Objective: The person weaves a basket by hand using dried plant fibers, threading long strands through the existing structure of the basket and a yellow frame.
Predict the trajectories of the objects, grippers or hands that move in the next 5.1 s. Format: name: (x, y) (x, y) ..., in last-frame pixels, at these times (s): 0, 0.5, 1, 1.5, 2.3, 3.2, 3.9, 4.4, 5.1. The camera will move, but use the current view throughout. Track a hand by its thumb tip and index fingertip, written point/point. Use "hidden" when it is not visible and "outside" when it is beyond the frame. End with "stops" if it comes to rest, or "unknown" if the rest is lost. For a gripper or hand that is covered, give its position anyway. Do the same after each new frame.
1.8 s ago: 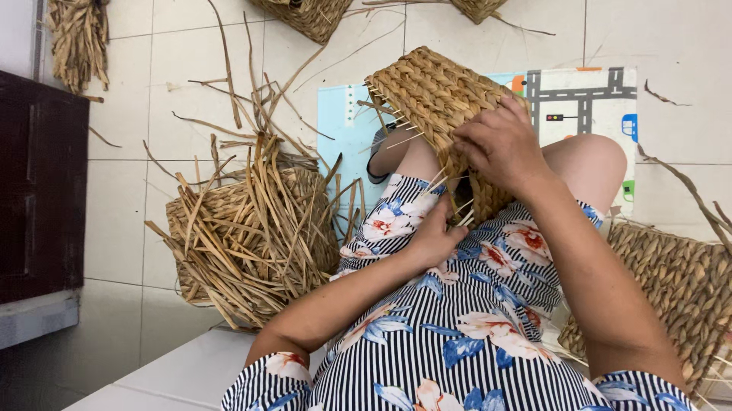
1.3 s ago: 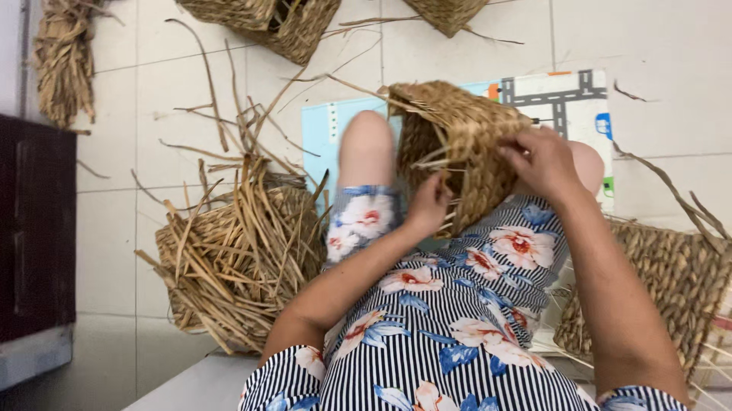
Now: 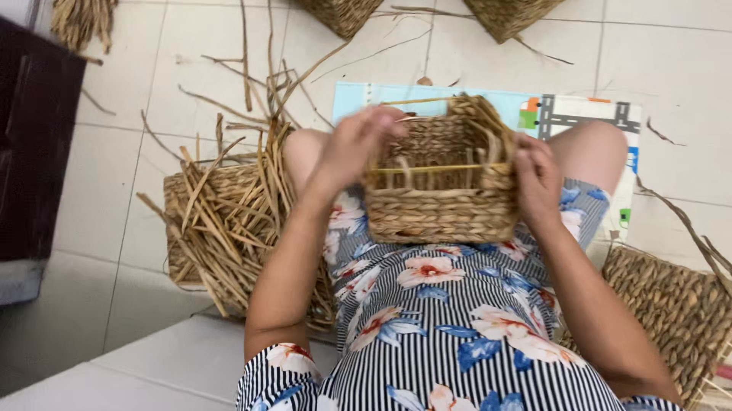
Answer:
woven basket with yellow frame: (440, 174) (445, 169) (442, 164) (449, 170) (445, 166) (450, 158) stops
long dried fiber strand: hidden hidden hidden hidden (168, 247) (289, 259) (381, 195) (458, 210) (452, 197)
left hand: (388, 118)/(400, 117) (355, 181)/(368, 148) (359, 193)/(360, 187) (305, 231)/(301, 236) (205, 258)/(203, 257) (264, 220)/(267, 218) (269, 192)/(272, 186) (359, 206)/(356, 201) (424, 180)/(430, 161)
right hand: (518, 155)/(510, 155) (533, 165)/(520, 161) (531, 162)/(516, 164) (532, 160)/(528, 166) (532, 159)/(521, 153) (511, 167)/(508, 162) (535, 207)/(533, 203) (575, 219)/(586, 188) (460, 211)/(460, 192)

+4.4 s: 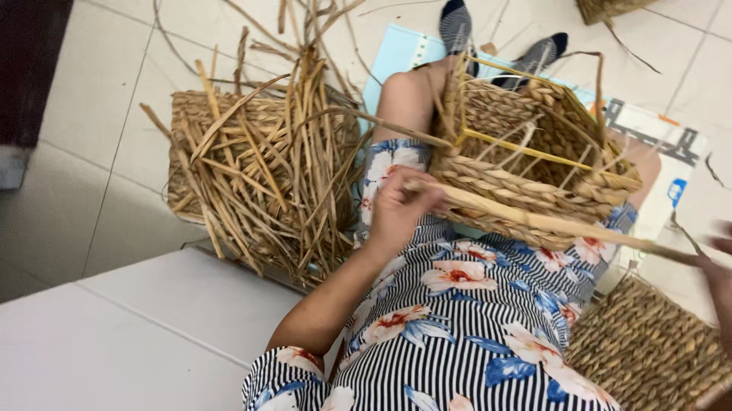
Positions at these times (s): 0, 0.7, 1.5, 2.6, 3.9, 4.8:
woven basket with yellow frame: (528, 154) (526, 159) (514, 162) (517, 159) stops
long dried fiber strand: (549, 224) (550, 208) (576, 163) (560, 175) (597, 166) (539, 179)
left hand: (438, 191)/(434, 183) (521, 180)/(538, 161) (515, 158)/(509, 159) (523, 159)/(517, 157) (548, 163)/(553, 159) (513, 171)/(521, 158)
right hand: (681, 266)/(702, 236) (555, 226)/(562, 205) (581, 182)/(594, 165) (568, 189)/(570, 174) (603, 191)/(609, 174) (536, 187)/(537, 168)

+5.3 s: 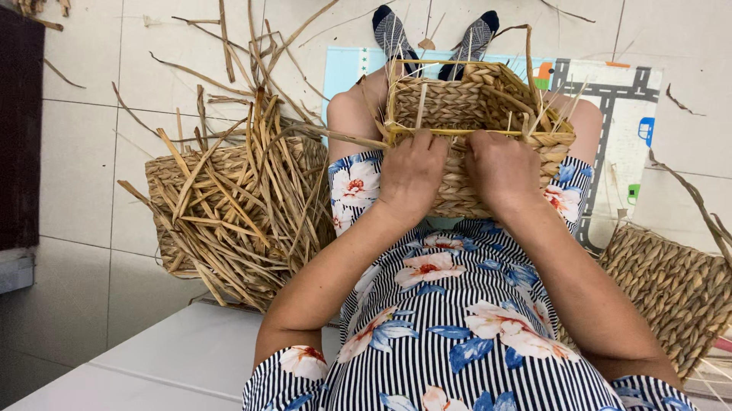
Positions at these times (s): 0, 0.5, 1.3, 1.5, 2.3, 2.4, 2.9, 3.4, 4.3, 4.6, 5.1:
long dried fiber strand: hidden hidden (564, 201) (559, 202) (444, 154) (544, 225) (539, 234) (493, 242) (501, 252) (335, 136) (314, 230)
left hand: (436, 156)/(440, 147) (426, 156)/(426, 141) (419, 170)/(421, 162) (408, 179)/(409, 173) (371, 162)/(368, 158) (371, 156)/(368, 153) (375, 182)/(374, 177) (431, 228)/(427, 224) (448, 202)/(452, 192) (381, 151)/(370, 117) (425, 198)/(416, 173)
right hand: (472, 150)/(476, 148) (459, 152)/(458, 140) (454, 147)/(471, 139) (454, 150)/(470, 143) (455, 166)/(455, 161) (463, 163)/(458, 160) (468, 181)/(453, 170) (459, 177)/(447, 163) (436, 148)/(439, 139) (443, 164)/(434, 147) (442, 141)/(445, 145)

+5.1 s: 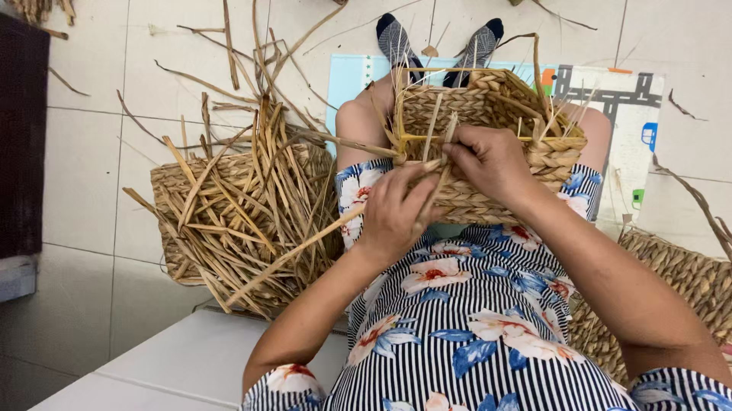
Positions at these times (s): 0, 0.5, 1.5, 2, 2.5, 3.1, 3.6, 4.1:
woven basket with yellow frame: (483, 145) (488, 145) (494, 149) stops
long dried fiber strand: (320, 236) (407, 164) (366, 293) (283, 183) (443, 206) (526, 238) (505, 270) (549, 192)
left hand: (431, 205)/(422, 181) (418, 170)/(415, 149) (421, 194)/(409, 181) (391, 162)/(397, 154) (415, 162)/(416, 149) (393, 179)/(405, 154) (391, 158)/(397, 151) (395, 155)/(389, 162)
right hand: (447, 149)/(450, 153) (430, 168)/(434, 156) (443, 155)/(440, 151) (440, 161)/(450, 151) (425, 162)/(432, 159) (422, 160)/(421, 156) (419, 166)/(420, 156) (431, 166)/(433, 161)

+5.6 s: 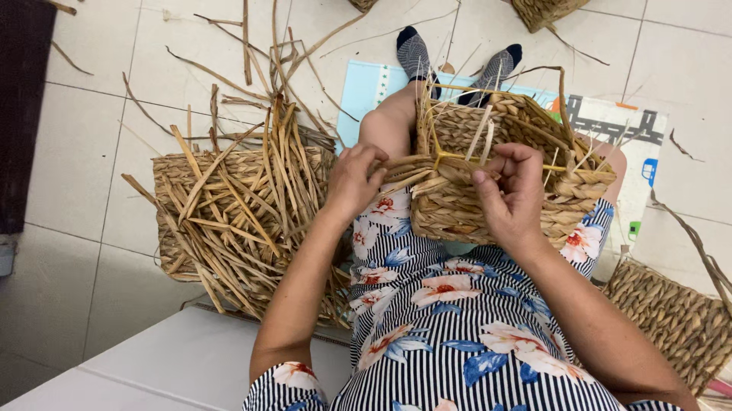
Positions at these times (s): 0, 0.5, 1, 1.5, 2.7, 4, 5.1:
woven basket with yellow frame: (503, 169) (497, 166) (502, 169) (502, 168) (503, 171) (512, 166) (475, 149)
long dried fiber strand: (403, 163) (362, 163) (370, 143) (349, 139) (422, 173) (417, 267) (497, 278)
left hand: (381, 173)/(380, 164) (338, 154)/(344, 146) (412, 188)/(410, 179) (398, 172)/(396, 170) (418, 173)/(416, 167) (420, 236)/(418, 228) (357, 147)/(352, 151)
right hand: (481, 173)/(499, 151) (457, 184)/(453, 172) (435, 189)/(432, 177) (435, 185)/(425, 177) (455, 181)/(447, 167) (434, 171)/(438, 159) (599, 177)/(598, 165)

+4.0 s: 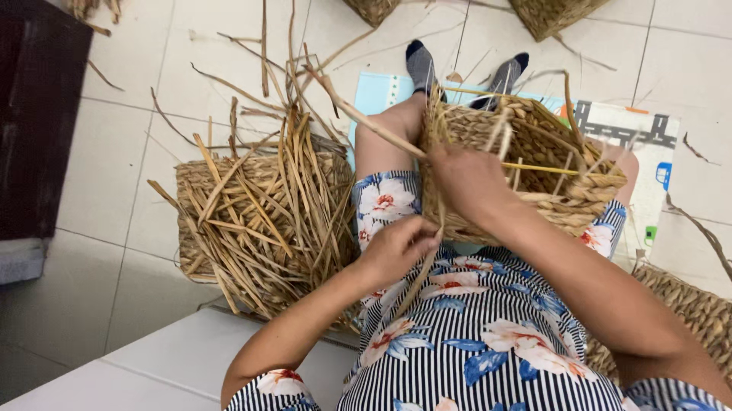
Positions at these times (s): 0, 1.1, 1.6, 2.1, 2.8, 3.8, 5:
woven basket with yellow frame: (517, 169) (481, 153) (488, 152) (475, 148) (484, 151) stops
long dried fiber strand: (423, 268) (504, 280) (502, 272) (492, 269) (499, 274) (543, 170) (506, 235)
left hand: (427, 238)/(424, 230) (365, 151)/(361, 156) (395, 148)/(372, 137) (581, 190)/(570, 188) (549, 184)/(547, 181) (497, 170)/(504, 159) (535, 169)/(535, 159)
right hand: (440, 174)/(444, 163) (604, 180)/(603, 168) (587, 187)/(592, 184) (591, 188)/(595, 176) (587, 180)/(591, 177) (598, 170)/(608, 167) (564, 182)/(562, 171)

